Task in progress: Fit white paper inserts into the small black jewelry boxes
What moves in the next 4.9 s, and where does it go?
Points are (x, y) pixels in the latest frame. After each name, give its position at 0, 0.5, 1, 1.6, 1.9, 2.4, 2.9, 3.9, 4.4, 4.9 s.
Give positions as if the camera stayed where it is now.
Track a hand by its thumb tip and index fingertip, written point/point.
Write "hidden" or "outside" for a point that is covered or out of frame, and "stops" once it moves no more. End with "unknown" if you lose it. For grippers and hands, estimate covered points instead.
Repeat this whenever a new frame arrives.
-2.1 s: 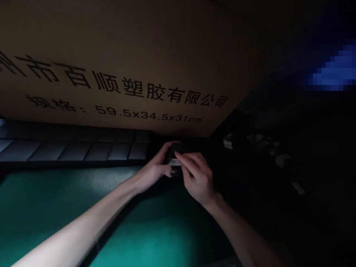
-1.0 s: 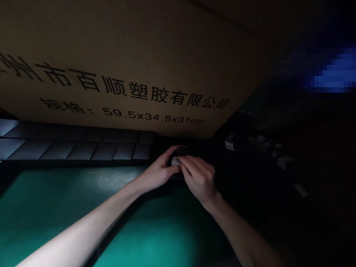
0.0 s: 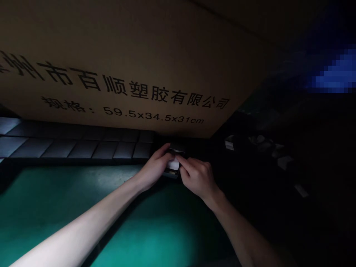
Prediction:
bunch of white paper inserts: (260, 141) (260, 141) (260, 141) (260, 141) (260, 141) (260, 141) (260, 141) (259, 139) (257, 139) (247, 140)
left hand: (173, 155)/(173, 145) (174, 152)/(176, 149) (173, 157)/(175, 155) (174, 156)/(176, 154) (175, 158)/(177, 157) (177, 161)/(180, 155) (177, 162)/(178, 157) (183, 158)/(181, 154) stops
right hand: (185, 163)/(174, 156) (184, 165)/(173, 161) (182, 166)/(174, 159) (181, 169)/(171, 168) (181, 176)/(166, 170) (179, 179)/(163, 169) (183, 179)/(168, 175) (254, 139)/(258, 138) (259, 136)/(266, 137) (243, 143)/(245, 136)

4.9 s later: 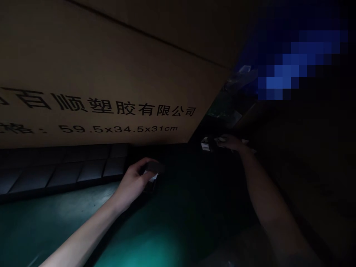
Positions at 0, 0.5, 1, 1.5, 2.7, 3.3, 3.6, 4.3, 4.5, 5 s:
white paper insert: (154, 177) (154, 177) (152, 172) hidden (148, 169) hidden hidden hidden hidden hidden
white paper insert: hidden (205, 159) (196, 173) (167, 183) (168, 183) (163, 182) (160, 186) (159, 185) (159, 182) hidden
bunch of white paper inserts: (221, 141) (193, 159) (184, 160) stops
left hand: (159, 169)/(160, 167) (158, 169)/(159, 165) (155, 165)/(154, 158) unknown
right hand: (218, 144)/(219, 138) (201, 164)/(199, 151) (190, 177)/(188, 167) (158, 181)/(153, 167) (172, 187)/(168, 183) (168, 185)/(162, 182) (166, 186)/(158, 185) (164, 188)/(153, 180) (161, 187)/(155, 177) (158, 183)/(162, 168)

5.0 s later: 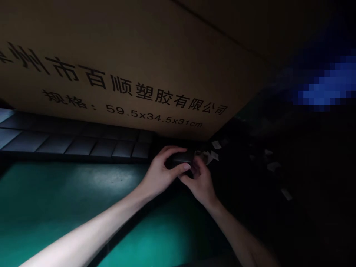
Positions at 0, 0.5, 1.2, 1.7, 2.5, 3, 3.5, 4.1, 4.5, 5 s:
small black jewelry box: (180, 161) (182, 163) (184, 164) (181, 162) (187, 162) (187, 163) (187, 160) (185, 159) (187, 161) (185, 159)
left hand: (190, 164)/(187, 152) (191, 167)/(187, 154) (192, 169)/(189, 156) (177, 149)/(180, 142) (187, 162)/(187, 144) (187, 160)/(186, 148) (183, 155)/(184, 146) (182, 152)/(181, 143) (186, 156)/(185, 146) (183, 153)/(183, 145)
right hand: (178, 172)/(183, 158) (178, 173)/(181, 159) (178, 171)/(180, 162) (187, 162)/(180, 158) (185, 166)/(186, 162) (184, 166)/(183, 162) (183, 167)/(184, 159) (186, 165)/(187, 157) (185, 168)/(186, 163) (185, 167)/(189, 164)

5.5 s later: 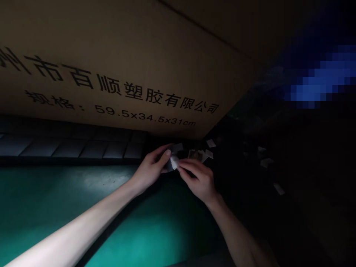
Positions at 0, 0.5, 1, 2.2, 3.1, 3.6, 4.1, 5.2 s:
small black jewelry box: (172, 157) (175, 157) (173, 157) (170, 157) (172, 165) (174, 162) (174, 163) (179, 173)
white paper insert: (175, 162) (175, 162) (173, 162) (169, 163) (172, 169) (174, 167) (174, 168) (180, 178)
white paper insert: (209, 154) (209, 154) (209, 154) (209, 154) (210, 151) (195, 156) (194, 156) (179, 171)
left hand: (172, 148)/(174, 145) (180, 168)/(172, 137) (172, 168)/(169, 138) (178, 159)/(172, 149) (177, 161)/(168, 149) (182, 174)/(174, 150) (182, 174)/(174, 149) (185, 191)/(185, 157)
right hand: (181, 168)/(176, 165) (182, 169)/(175, 162) (181, 170)/(172, 163) (215, 148)/(213, 152) (210, 150)/(211, 147) (197, 158)/(202, 151) (196, 158)/(199, 156) (183, 161)/(181, 155)

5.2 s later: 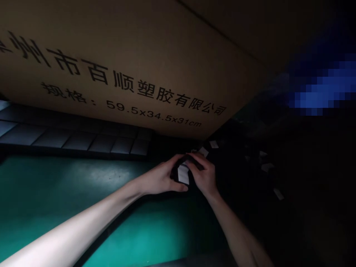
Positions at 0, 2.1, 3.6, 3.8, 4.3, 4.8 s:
small black jewelry box: (183, 171) (6, 157) stops
small black jewelry box: hidden hidden (214, 151) (211, 150) (205, 155) (181, 163)
right hand: (187, 160)/(185, 154) (213, 149)/(216, 145) (213, 150)/(215, 145) (206, 152)/(206, 149) (203, 158)/(199, 153) (182, 164)/(195, 148)

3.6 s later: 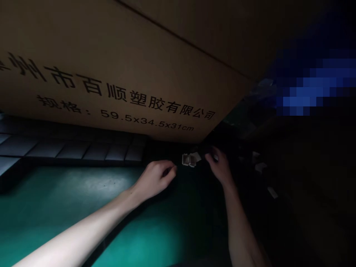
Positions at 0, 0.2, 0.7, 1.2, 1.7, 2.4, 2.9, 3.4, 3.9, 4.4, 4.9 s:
small black jewelry box: (208, 154) (205, 153) (198, 158) (175, 168) (170, 163) (173, 162) (173, 163) (162, 159) (159, 163) (164, 167) (163, 171)
white paper insert: hidden hidden hidden hidden (196, 154) (174, 164) (173, 160) (164, 154) (158, 160) (158, 167) (162, 169)
left hand: (176, 168)/(175, 176) (175, 167)/(175, 174) (168, 148)/(175, 158) (175, 155)/(180, 158) (170, 154)/(170, 150) (174, 171)/(175, 149) (176, 168)/(176, 149) (167, 159)/(168, 141) (164, 167)/(165, 144) (158, 174)/(167, 147) (157, 177)/(170, 149)
right hand: (207, 153)/(209, 148) (200, 156)/(201, 153) (196, 161)/(191, 157) (176, 168)/(188, 151) (194, 158)/(200, 145) (184, 172)/(175, 163) (178, 175)/(168, 163) (173, 164)/(167, 160) (167, 161)/(169, 150) (164, 162)/(162, 158) (169, 164)/(161, 158)

